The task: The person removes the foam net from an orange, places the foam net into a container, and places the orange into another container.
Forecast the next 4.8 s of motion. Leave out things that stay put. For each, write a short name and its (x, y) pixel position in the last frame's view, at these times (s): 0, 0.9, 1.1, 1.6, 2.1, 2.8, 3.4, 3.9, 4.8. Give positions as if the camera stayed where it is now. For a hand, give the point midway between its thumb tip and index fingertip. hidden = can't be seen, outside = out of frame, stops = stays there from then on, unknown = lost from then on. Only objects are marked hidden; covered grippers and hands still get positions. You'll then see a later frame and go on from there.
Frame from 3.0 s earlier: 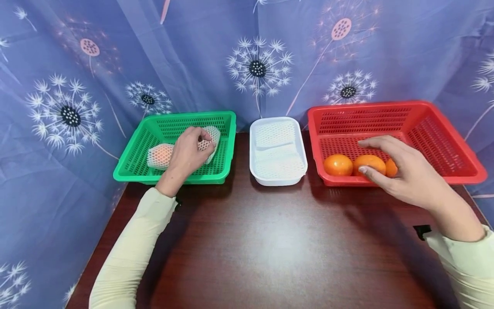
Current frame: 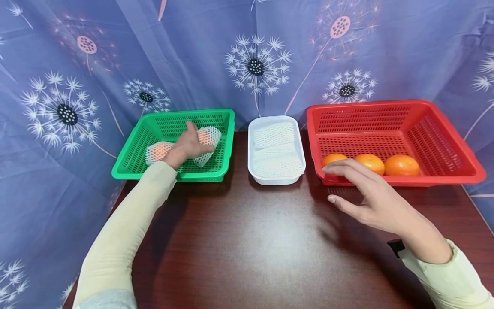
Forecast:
orange: (204, 137) (201, 133) (202, 130) (206, 127) (224, 138) (254, 161) (279, 181) (284, 179) (288, 182)
white foam net: (207, 142) (206, 137) (206, 134) (210, 129) (226, 139) (254, 162) (283, 183) (287, 182) (289, 186)
left hand: (206, 135) (208, 133) (209, 129) (213, 123) (232, 136) (259, 161) (281, 181) (283, 179) (293, 182)
right hand: (330, 188) (330, 188) (330, 188) (330, 188) (329, 187) (328, 187) (322, 178) (323, 193) (299, 195)

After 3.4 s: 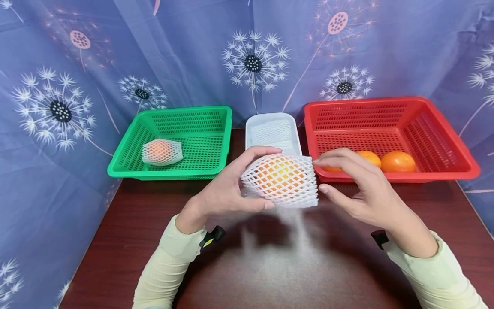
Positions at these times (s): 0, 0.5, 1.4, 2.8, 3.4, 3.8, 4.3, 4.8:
orange: (277, 178) (282, 176) (286, 180) (308, 179) (320, 170) (323, 164) (331, 153) (333, 147)
white foam net: (281, 180) (284, 179) (288, 184) (289, 179) (277, 165) (270, 153) (266, 144) (267, 137)
left hand: (278, 178) (281, 176) (291, 179) (278, 176) (266, 162) (259, 153) (255, 143) (257, 133)
right hand: (320, 175) (321, 190) (296, 192) (309, 183) (315, 171) (322, 165) (330, 155) (333, 149)

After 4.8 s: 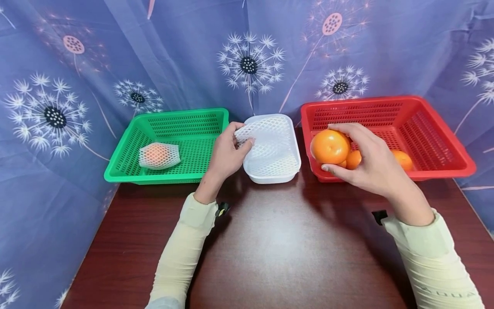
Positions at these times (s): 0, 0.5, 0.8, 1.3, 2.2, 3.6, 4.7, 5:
orange: (330, 148) (331, 144) (332, 140) (336, 135) (331, 134) (325, 140) stops
white foam net: (264, 138) (269, 139) (270, 139) (273, 137) (274, 139) (273, 143) stops
left hand: (254, 134) (260, 130) (259, 129) (260, 128) (266, 135) (265, 140) (255, 142) (251, 140)
right hand: (330, 150) (331, 146) (333, 141) (337, 137) (331, 134) (326, 142) (324, 140) (326, 137)

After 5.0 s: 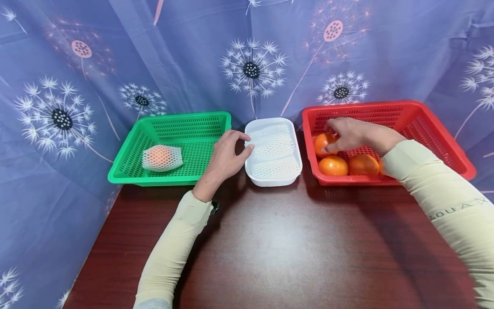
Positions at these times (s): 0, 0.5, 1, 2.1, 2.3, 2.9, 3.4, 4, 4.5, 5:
left hand: (253, 143) (248, 142) (244, 142) (239, 148) (236, 150) (228, 152) (222, 154) (209, 153) (194, 149) (184, 146)
right hand: (328, 141) (331, 136) (333, 128) (338, 142) (337, 145) (335, 154) (337, 163) (335, 172) (336, 176) (337, 175)

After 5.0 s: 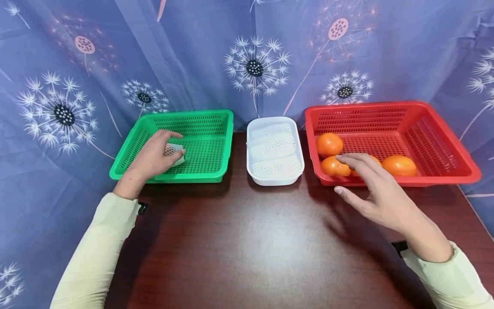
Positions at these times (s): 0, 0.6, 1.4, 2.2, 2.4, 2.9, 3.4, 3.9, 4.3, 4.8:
orange: (159, 155) (159, 155) (164, 154) (165, 155) (165, 155) (166, 154) (167, 149) (173, 144) (179, 144) (188, 142)
white foam net: (174, 154) (171, 156) (171, 156) (171, 157) (171, 157) (172, 157) (175, 152) (180, 148) (188, 147) (200, 144)
left hand: (186, 144) (177, 143) (172, 148) (169, 151) (169, 153) (171, 151) (172, 146) (179, 141) (186, 142) (194, 141)
right hand: (340, 176) (339, 176) (338, 179) (335, 183) stops

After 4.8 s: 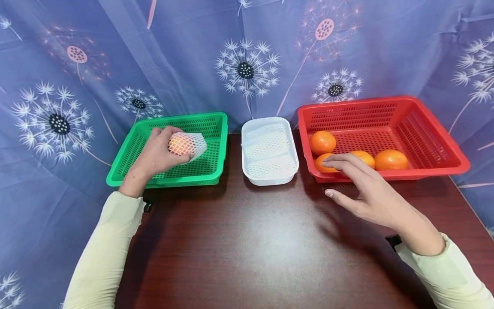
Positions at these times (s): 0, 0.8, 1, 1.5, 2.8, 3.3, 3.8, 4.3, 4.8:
orange: (181, 145) (196, 151) (201, 154) (218, 162) (251, 174) (257, 177) (263, 182) (267, 184) (270, 186)
white foam net: (187, 146) (203, 150) (208, 153) (224, 161) (255, 175) (262, 178) (266, 182) (269, 185) (273, 188)
left hand: (188, 144) (207, 148) (213, 151) (230, 160) (257, 176) (262, 180) (269, 183) (272, 185) (273, 186)

